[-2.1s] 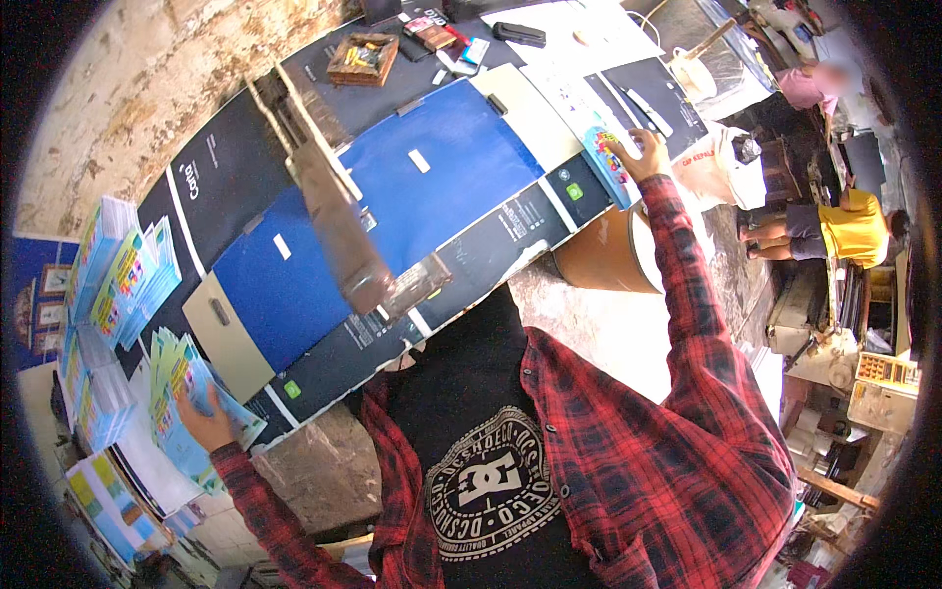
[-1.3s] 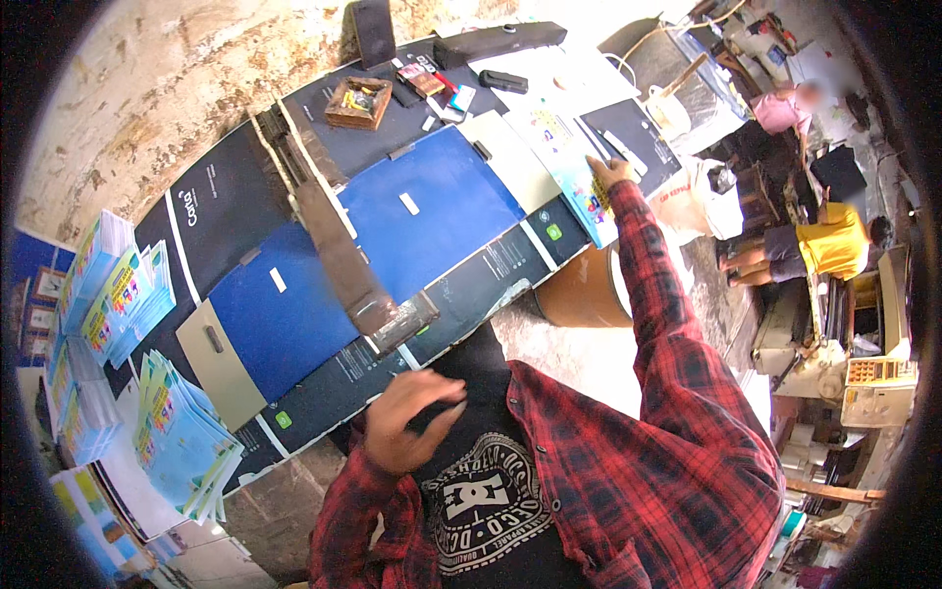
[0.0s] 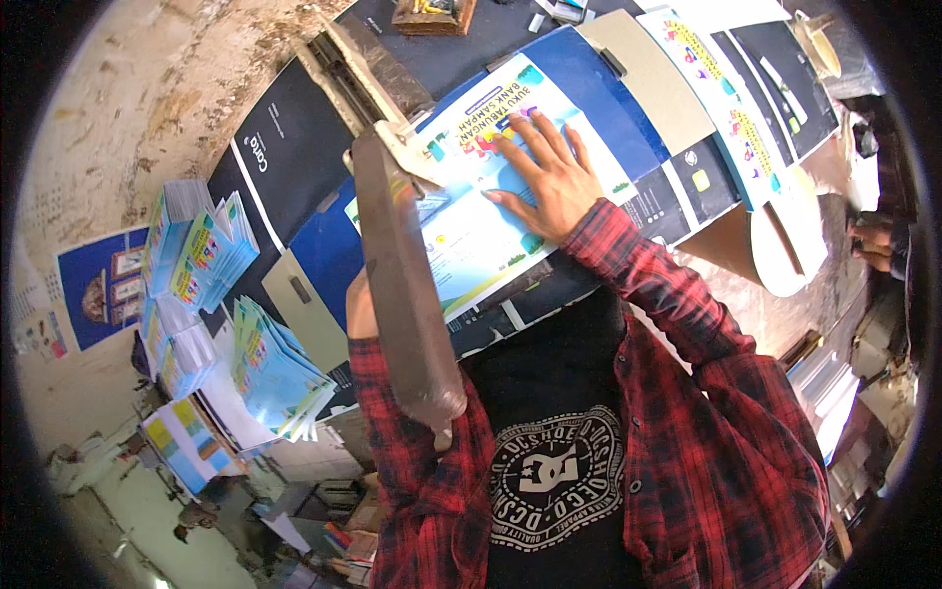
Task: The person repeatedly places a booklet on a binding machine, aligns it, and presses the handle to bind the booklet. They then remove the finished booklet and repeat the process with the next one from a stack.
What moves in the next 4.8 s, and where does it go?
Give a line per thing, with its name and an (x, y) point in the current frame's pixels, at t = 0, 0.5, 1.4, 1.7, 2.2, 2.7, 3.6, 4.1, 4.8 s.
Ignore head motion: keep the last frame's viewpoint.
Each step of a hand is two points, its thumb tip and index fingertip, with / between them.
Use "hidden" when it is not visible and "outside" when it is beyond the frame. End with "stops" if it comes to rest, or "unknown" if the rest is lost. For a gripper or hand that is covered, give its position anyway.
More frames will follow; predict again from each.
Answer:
light blue printed booklet: (486, 191) (533, 162) (533, 168) (531, 168) (524, 165) (526, 153) (539, 140) (501, 181) (518, 170)
long brown binding stapler handle: (405, 280) (405, 280) (405, 280) (405, 280) (405, 280) (405, 280) (405, 280) (398, 255) (418, 249)
left hand: (391, 262)/(394, 252) (407, 220)/(419, 219) (410, 222)/(423, 216) (413, 223)/(423, 219) (493, 252)/(443, 213) (460, 225)/(393, 218) (482, 234)/(437, 203) stops
right hand: (494, 193)/(502, 137) (534, 154)/(552, 93) (505, 156)/(556, 84) (488, 167)/(541, 89) (527, 144)/(574, 65) (558, 116)/(585, 47) (587, 110)/(597, 42) (406, 290)/(378, 181) (407, 206)/(387, 135)

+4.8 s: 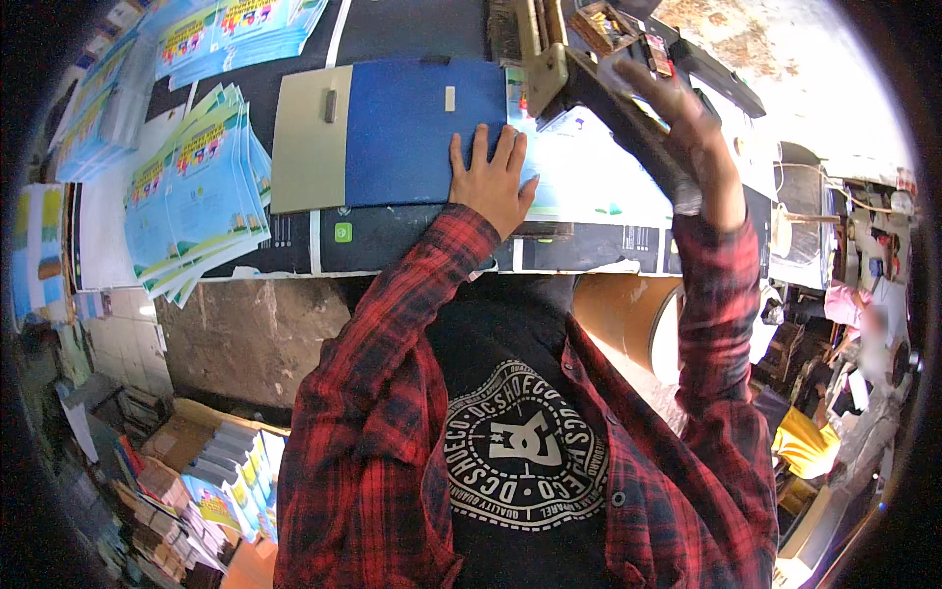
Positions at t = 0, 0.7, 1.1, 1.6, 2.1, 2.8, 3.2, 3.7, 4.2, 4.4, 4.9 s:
light blue printed booklet: (596, 159) (559, 143) (551, 146) (551, 148) (551, 149) (577, 138) stops
long brown binding stapler handle: (636, 133) (643, 130) (643, 130) (585, 148) (615, 129) stops
strip of metal staples: hidden hidden hidden hidden hidden (639, 95) (652, 69) (587, 1) (555, 26) (549, 32) (547, 41)
metal staple pusher rod: hidden hidden hidden hidden hidden hidden (520, 8) outside outside outside outside
left hand: (534, 179)/(523, 133) (501, 178)/(496, 138) (503, 174)/(491, 136) unknown
right hand: (667, 110)/(630, 69) (618, 148)/(629, 131) (673, 88)/(673, 76) (533, 189)/(602, 123) (668, 57)/(656, 44) (641, 106)/(631, 93) (644, 86)/(637, 64) (589, 19)/(582, 4) (561, 37)/(557, 24) (550, 44)/(547, 31) (550, 47)/(543, 36)

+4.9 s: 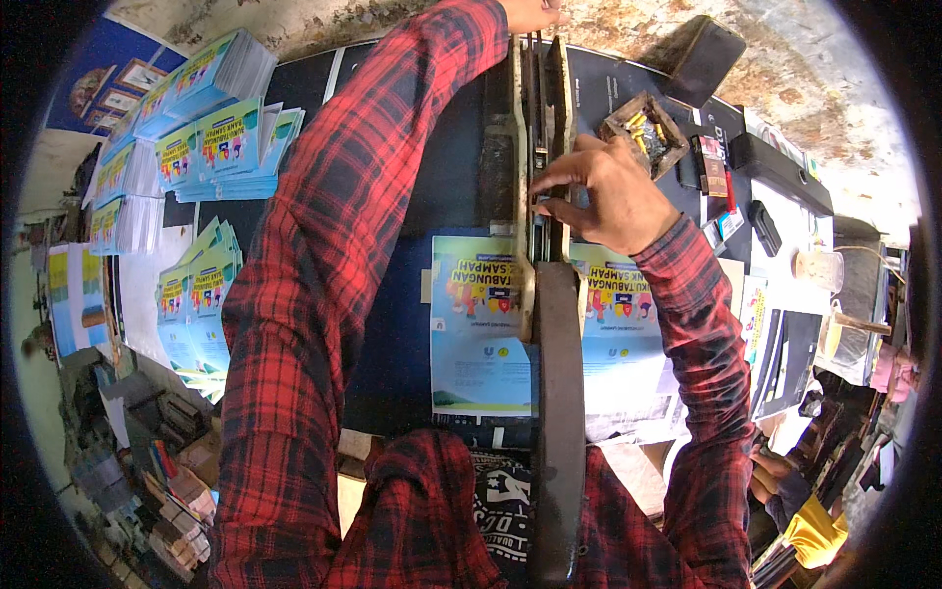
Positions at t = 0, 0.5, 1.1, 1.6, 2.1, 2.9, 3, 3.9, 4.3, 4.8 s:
light blue printed booklet: (583, 327) (583, 327) (583, 327) (550, 335) (542, 337) (552, 346) (551, 348) (532, 348) (562, 333) (497, 337)
long brown binding stapler handle: (561, 409) (561, 409) (561, 409) (561, 409) (561, 409) (561, 409) (561, 409) (566, 459) (561, 476) (561, 476)
metal staple pusher rod: (536, 59) (537, 75) (542, 139) hidden hidden hidden hidden hidden hidden hidden
left hand: (550, 11)/(546, 12) (550, 19)/outside (570, 84)/(529, 65) (416, 356)/(403, 314) (454, 348)/(426, 308) (517, 372)/(494, 321) (518, 373)/(495, 321) (514, 365)/(489, 317) (470, 321)/(469, 306) (412, 310)/(427, 303)
right hand: (550, 203)/(540, 185) (673, 194)/(669, 150) (634, 334)/(665, 301) (559, 319)/(601, 277) (558, 317)/(624, 266) (630, 290)/(653, 256) (658, 307)/(684, 256) (586, 414)/(595, 317) (613, 351)/(647, 299) (577, 371)/(609, 326)

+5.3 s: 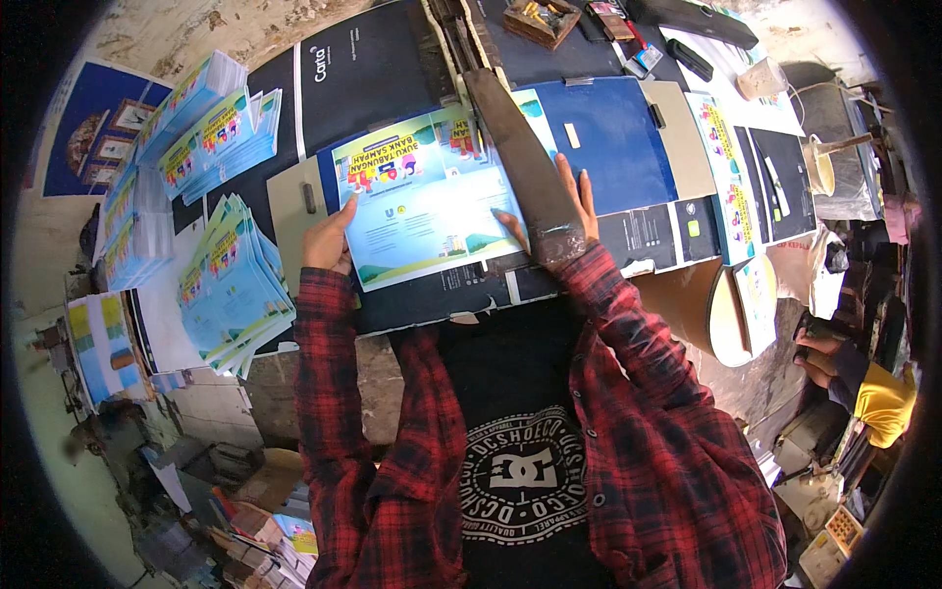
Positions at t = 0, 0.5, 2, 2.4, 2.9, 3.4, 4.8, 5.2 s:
light blue printed booklet: (449, 188) (461, 184) (476, 175) (476, 175) (433, 188) (435, 191) (205, 277) (205, 277)
long brown binding stapler handle: (525, 165) (525, 165) (532, 140) (601, 120) (601, 120) (506, 162) (521, 157) (521, 157)
left hand: (349, 200)/(363, 205) (373, 189)/(332, 178) (490, 221)/(452, 181) (481, 225)/(442, 185) (444, 230)/(406, 193) (441, 234)/(403, 195) (136, 329)/(130, 338) (152, 345)/(149, 337)
right hand: (512, 220)/(527, 161) (531, 207)/(543, 153) (599, 47)/(539, 57) (600, 146)/(591, 134) (573, 124)/(568, 121) (466, 232)/(483, 139) (651, 246)/(668, 211) (724, 203)/(743, 192)

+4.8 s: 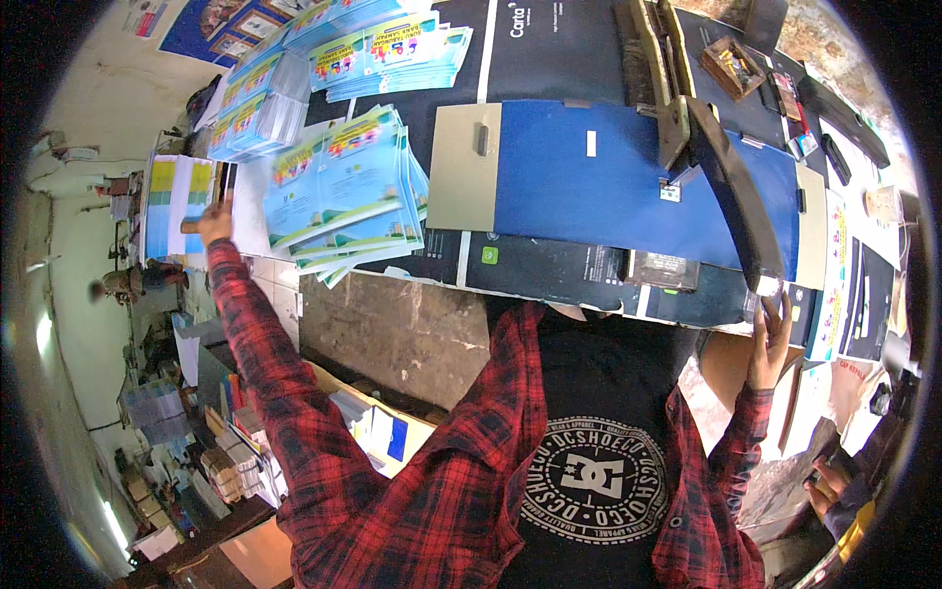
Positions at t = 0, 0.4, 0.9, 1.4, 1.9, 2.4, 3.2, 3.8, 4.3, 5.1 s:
light blue printed booklet: (835, 277) (835, 277) (825, 289) (831, 293) (772, 380) (712, 245) (719, 207) stops
long brown binding stapler handle: (736, 191) (736, 191) (736, 191) (736, 191) (736, 191) (736, 191) (736, 191) (736, 191) (736, 191) (713, 193)
left hand: (237, 189)/(225, 195) (248, 210)/(246, 202) (330, 253)/(322, 248) (387, 323)/(390, 278) (723, 357)/(732, 278) (642, 236)/(647, 229) (620, 168)/(618, 177) (628, 171)/(627, 177) (643, 229)/(637, 184) (670, 230)/(659, 182)
right hand: (760, 316)/(783, 292) (826, 307)/(842, 305) (824, 283)/(842, 300) (841, 281)/(840, 298) (794, 385)/(787, 386) (743, 205)/(757, 174) (727, 202)/(757, 179) (716, 198)/(763, 182) (717, 194)/(765, 176) (652, 228)/(724, 161)

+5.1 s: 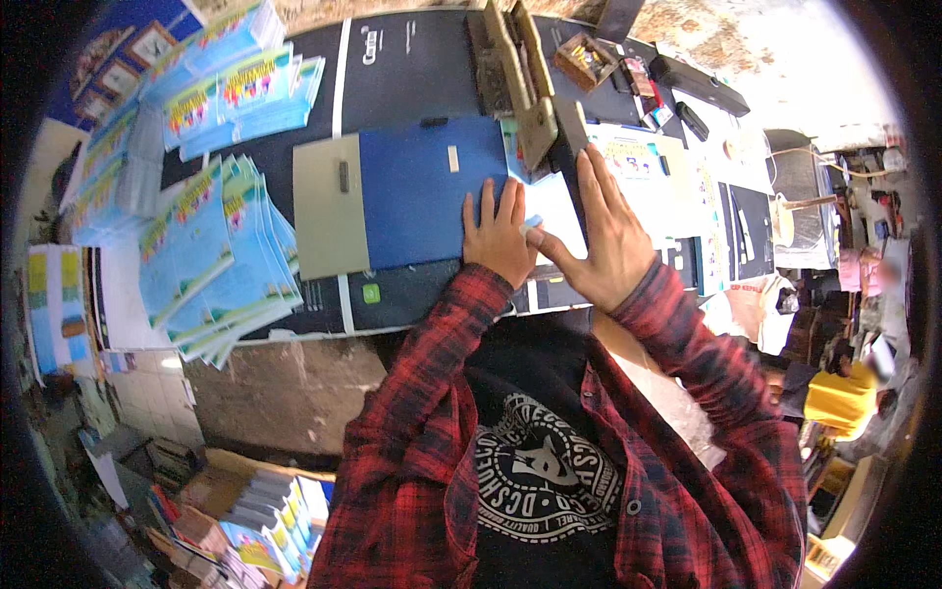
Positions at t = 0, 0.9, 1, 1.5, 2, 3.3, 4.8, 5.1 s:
light blue printed booklet: (589, 188) (602, 188) (587, 184) (552, 186) (543, 186) (483, 199) (504, 196) (494, 197)
long brown binding stapler handle: (586, 184) (630, 161) (630, 161) (630, 161) (586, 178) (557, 182) (584, 182) (573, 183)
left hand: (538, 226)/(519, 184) (544, 223)/(540, 185) (538, 223)/(533, 186) (502, 224)/(492, 188) (501, 222)/(486, 189) (383, 194)/(382, 199) (516, 232)/(481, 187) (509, 234)/(476, 189)
right hand: (534, 233)/(592, 153) (643, 186)/(669, 168) (637, 188)/(660, 167) (602, 187)/(626, 155) (546, 207)/(582, 132) (541, 234)/(575, 185) (527, 242)/(564, 155) (525, 252)/(557, 169)

